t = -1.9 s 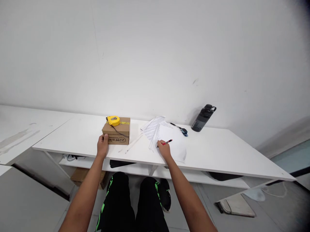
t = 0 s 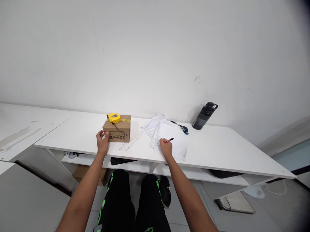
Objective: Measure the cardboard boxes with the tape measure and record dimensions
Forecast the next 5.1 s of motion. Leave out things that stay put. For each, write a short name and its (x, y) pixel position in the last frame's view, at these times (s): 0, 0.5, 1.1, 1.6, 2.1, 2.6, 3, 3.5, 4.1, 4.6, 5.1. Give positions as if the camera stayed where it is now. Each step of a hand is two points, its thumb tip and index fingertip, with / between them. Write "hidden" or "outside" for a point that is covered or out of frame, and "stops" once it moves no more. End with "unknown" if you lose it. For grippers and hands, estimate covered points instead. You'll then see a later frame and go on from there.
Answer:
yellow tape measure: (114, 117) (114, 117) (114, 117) (114, 117) (114, 117) (114, 117) (114, 117) (114, 117) (114, 117) (116, 121) (111, 123)
red and black pen: (167, 141) (167, 141) (167, 140) (167, 141) (171, 142) (180, 129) (149, 136) (148, 130) (145, 129) stops
right hand: (161, 140)/(164, 146) (161, 140)/(163, 145) (161, 141)/(163, 145) (161, 140)/(163, 145) (166, 135)/(162, 140) (177, 126)/(181, 124) (146, 132)/(147, 127) (152, 132)/(154, 127) (136, 128)/(139, 121) (114, 120)/(117, 119) (111, 125)/(109, 119)

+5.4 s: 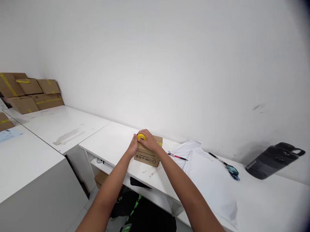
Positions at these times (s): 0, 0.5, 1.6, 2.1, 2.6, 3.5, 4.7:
small cardboard box with yellow tape: (148, 152) (149, 152) (150, 149) (149, 148) (150, 152) (153, 159) (155, 162)
yellow tape measure: (141, 137) (142, 138) (172, 147) (168, 145) (151, 134) (149, 139) (154, 142)
left hand: (136, 133)/(142, 136) (146, 147)/(144, 137) (147, 144)/(142, 133) (147, 143)/(140, 133) unknown
right hand: (140, 139)/(137, 135) (143, 141)/(138, 136) (170, 150)/(169, 144) (167, 148)/(163, 142) (152, 136)/(151, 130) (147, 140)/(148, 134) (150, 145)/(157, 133)

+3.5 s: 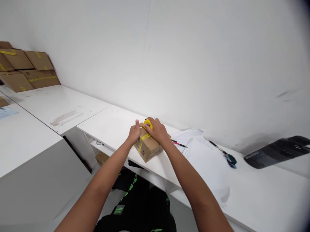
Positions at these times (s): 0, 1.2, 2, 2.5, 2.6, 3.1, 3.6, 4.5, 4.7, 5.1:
small cardboard box with yellow tape: (150, 144) (152, 147) (151, 147) (151, 147) (151, 147) (153, 146) (152, 146) (150, 150) (148, 150) (141, 151)
yellow tape measure: (148, 124) (152, 128) (152, 128) (152, 128) (152, 128) (167, 153) (165, 156) (144, 130) (156, 126) (153, 131)
left hand: (139, 120)/(146, 126) (145, 124)/(145, 131) (148, 126)/(146, 130) (147, 127)/(146, 130) (147, 127)/(146, 130) (151, 127)/(148, 129) (151, 127)/(148, 130) (142, 127)/(142, 132) (138, 129)/(140, 132) (128, 133)/(131, 135)
right hand: (146, 126)/(147, 119) (149, 131)/(157, 119) (149, 131)/(155, 120) (149, 132)/(154, 121) (149, 131)/(154, 121) (164, 153)/(171, 145) (163, 158)/(169, 149) (144, 134)/(146, 121) (153, 129)/(159, 117) (156, 128)/(158, 122)

